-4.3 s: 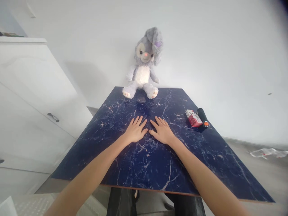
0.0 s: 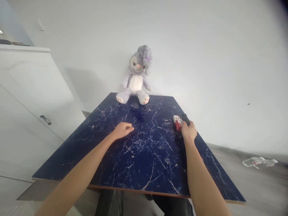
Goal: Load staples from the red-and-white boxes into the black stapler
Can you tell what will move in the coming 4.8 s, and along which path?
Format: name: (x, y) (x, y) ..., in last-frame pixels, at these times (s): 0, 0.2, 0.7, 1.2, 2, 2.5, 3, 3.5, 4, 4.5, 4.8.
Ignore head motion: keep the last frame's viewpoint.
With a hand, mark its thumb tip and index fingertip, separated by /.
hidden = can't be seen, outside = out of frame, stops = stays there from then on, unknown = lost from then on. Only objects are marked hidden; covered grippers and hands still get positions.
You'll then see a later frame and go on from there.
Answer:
black stapler with orange tip: (185, 119) (175, 118) (158, 121) (140, 121) (112, 120) stops
red-and-white staple box: (179, 124) (169, 123) (152, 126) (134, 124) (104, 119) (104, 118) (103, 117) (99, 114) stops
red-and-white staple box: (176, 119) (167, 117) (149, 120) (135, 118) (110, 115) stops
left hand: (133, 128)/(126, 131) (134, 128)/(128, 132) (140, 135)/(136, 139) (125, 123)/(125, 128) (105, 124)/(103, 115) (104, 121)/(104, 120) (100, 117)/(102, 115) (96, 116)/(97, 113) (98, 115)/(99, 113) stops
right hand: (184, 122)/(187, 120) (174, 120)/(178, 118) (156, 123)/(158, 119) unknown

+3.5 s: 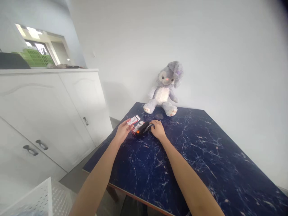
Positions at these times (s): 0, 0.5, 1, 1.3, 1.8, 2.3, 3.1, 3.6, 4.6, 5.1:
right hand: (153, 126)/(150, 123) (154, 124)/(150, 122) (153, 125)/(151, 123) (152, 127)/(150, 126) (153, 128)/(150, 126) (153, 127)/(152, 126) (141, 117)/(142, 117) (144, 115)/(145, 116) stops

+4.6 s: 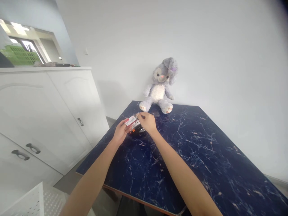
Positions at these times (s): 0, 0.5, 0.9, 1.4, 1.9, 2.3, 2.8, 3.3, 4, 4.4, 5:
red-and-white staple box: (131, 121) (134, 119) (131, 118) (126, 125) hidden hidden hidden hidden (141, 129) (142, 134) (138, 135)
left hand: (128, 121)/(128, 119) (129, 122)/(130, 118) (126, 120)/(127, 117) (124, 124)/(124, 124) (135, 135)/(135, 128) (136, 136)/(136, 130) (136, 135)/(135, 130) (131, 133)/(132, 126) (139, 136)/(141, 132) (129, 129)/(129, 124) (126, 125)/(128, 124)
right hand: (139, 115)/(138, 116) (141, 116)/(140, 114) (140, 116)/(138, 114) (153, 127)/(153, 122) (152, 129)/(151, 122) (147, 130)/(146, 122) (146, 131)/(146, 121) (149, 131)/(148, 122) (151, 129)/(150, 120) (146, 133)/(146, 134) (142, 138)/(144, 137)

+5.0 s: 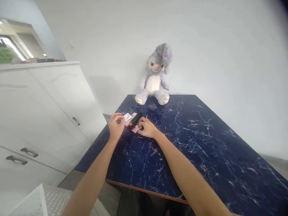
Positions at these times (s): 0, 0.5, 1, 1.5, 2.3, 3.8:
black stapler with orange tip: (135, 120) (135, 120) (140, 119) (137, 120) (146, 122) (167, 132)
red-and-white staple box: (136, 128) (147, 119) (147, 120) (143, 123) (152, 127) (152, 127)
red-and-white staple box: (126, 118) (143, 129) (159, 148) stops
red-and-white staple box: (129, 122) (129, 122) hidden hidden hidden (149, 133)
left hand: (122, 119)/(125, 118) (143, 129)/(143, 128) (137, 125)/(137, 117) (129, 124)/(133, 120) (146, 127)/(148, 119) (153, 127)/(153, 127)
right hand: (139, 131)/(142, 130) (146, 122)/(149, 123) (146, 121)/(147, 121) (142, 126)/(144, 123) (164, 130)/(160, 121) (192, 133)/(197, 137)

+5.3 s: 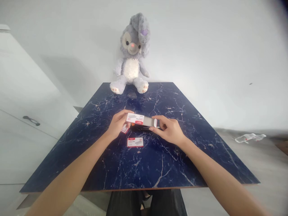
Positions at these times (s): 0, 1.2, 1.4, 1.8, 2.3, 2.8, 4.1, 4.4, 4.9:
red-and-white staple box: (136, 119) (148, 133) stops
red-and-white staple box: (135, 142) (135, 142) (135, 142) (139, 136) (143, 128) (137, 123) (144, 124) (143, 122) (142, 121)
red-and-white staple box: (126, 128) (126, 128) (125, 128) (127, 132) (130, 136) stops
left hand: (131, 116)/(134, 116) (127, 116)/(132, 111) (125, 122)/(125, 118) (125, 131)/(124, 128) (138, 126)/(144, 124) (133, 119)/(135, 118) (140, 122)/(141, 120) stops
right hand: (151, 129)/(152, 120) (151, 130)/(148, 127) (153, 129)/(152, 124) (145, 145)/(139, 134) (147, 135)/(147, 124) (150, 130)/(147, 124) (156, 122)/(154, 119) (157, 121)/(154, 120) (163, 116)/(160, 114)

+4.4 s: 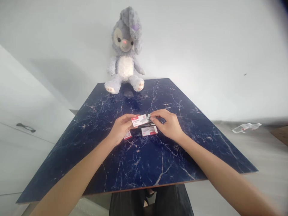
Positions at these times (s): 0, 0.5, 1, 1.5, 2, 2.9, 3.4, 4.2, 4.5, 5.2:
red-and-white staple box: (140, 121) (139, 120) (138, 119) (142, 119) (145, 119) (145, 122) (145, 122) (140, 142) stops
left hand: (137, 120)/(137, 118) (136, 119)/(136, 117) (134, 117)/(134, 115) (135, 120)/(137, 117) (137, 121)/(139, 117) (141, 128)/(140, 120) (141, 129)/(141, 121) (132, 119)/(132, 123) (135, 126)/(137, 119) (134, 127)/(138, 120)
right hand: (154, 118)/(151, 117) (159, 112)/(157, 110) (156, 115)/(153, 115) (155, 114)/(155, 112) (156, 112)/(156, 113) (154, 119)/(154, 118) (154, 120)/(152, 117) (159, 123)/(157, 121) (158, 119)/(156, 119) (153, 123)/(152, 123)

